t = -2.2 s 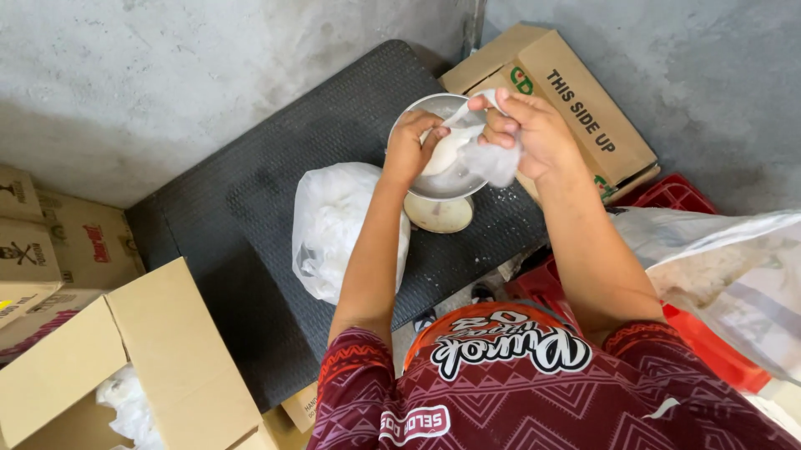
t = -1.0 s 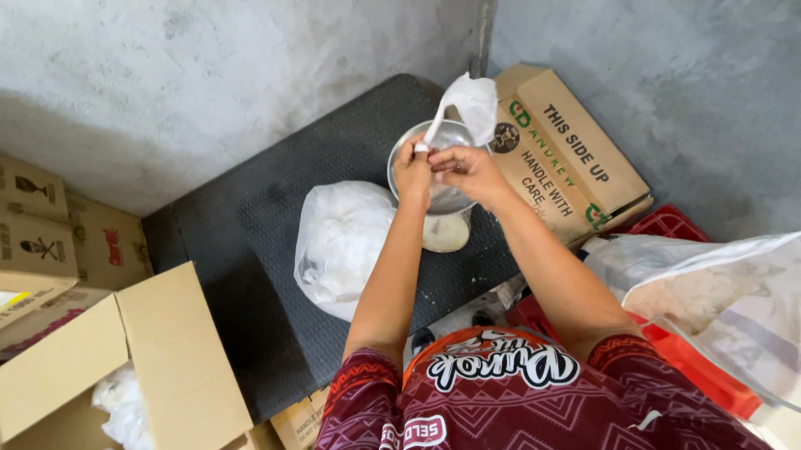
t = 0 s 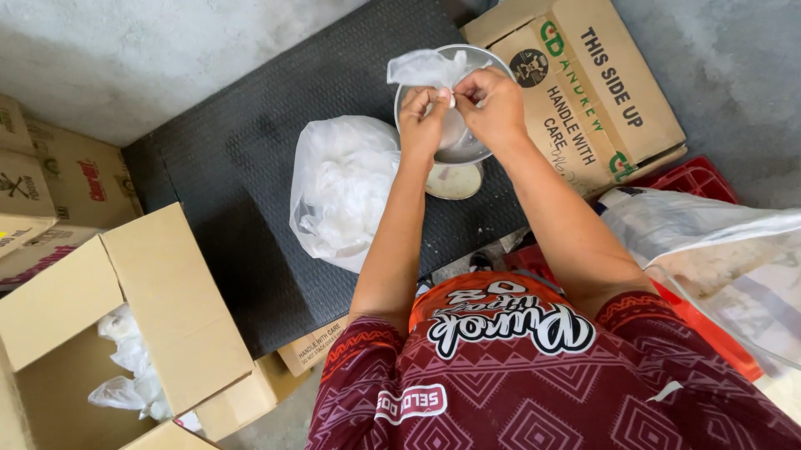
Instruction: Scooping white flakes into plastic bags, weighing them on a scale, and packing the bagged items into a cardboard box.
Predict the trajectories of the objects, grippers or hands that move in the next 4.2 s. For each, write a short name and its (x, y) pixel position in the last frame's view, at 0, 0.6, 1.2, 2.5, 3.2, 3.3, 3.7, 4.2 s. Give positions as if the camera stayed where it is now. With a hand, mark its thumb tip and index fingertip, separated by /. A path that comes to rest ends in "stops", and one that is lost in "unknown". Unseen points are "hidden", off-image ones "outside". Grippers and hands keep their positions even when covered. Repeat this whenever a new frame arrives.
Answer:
small plastic bag filled with white flakes: (447, 105) (453, 122) (476, 116) (407, 273) outside outside outside outside
left hand: (448, 93)/(448, 102) (441, 90)/(444, 93) (467, 114)/(463, 96) (368, 284)/(365, 279) outside outside outside outside
right hand: (456, 96)/(460, 89) (451, 91)/(456, 92) (479, 81)/(487, 79) (442, 237)/(417, 233) outside outside outside outside

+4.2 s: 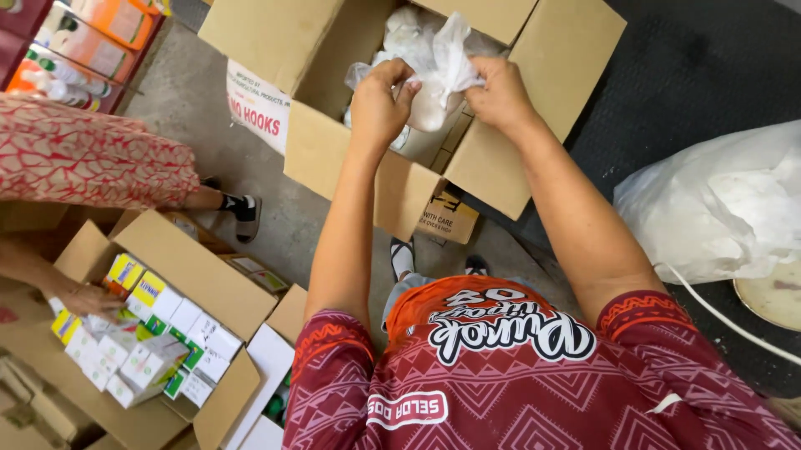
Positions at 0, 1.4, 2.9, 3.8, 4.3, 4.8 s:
small plastic bag filled with white flakes: (434, 91) (465, 89) hidden hidden hidden hidden
left hand: (417, 81)/(410, 77) (453, 75)/(457, 58) outside outside outside outside
right hand: (462, 80)/(454, 72) (484, 88)/(483, 72) outside outside outside outside

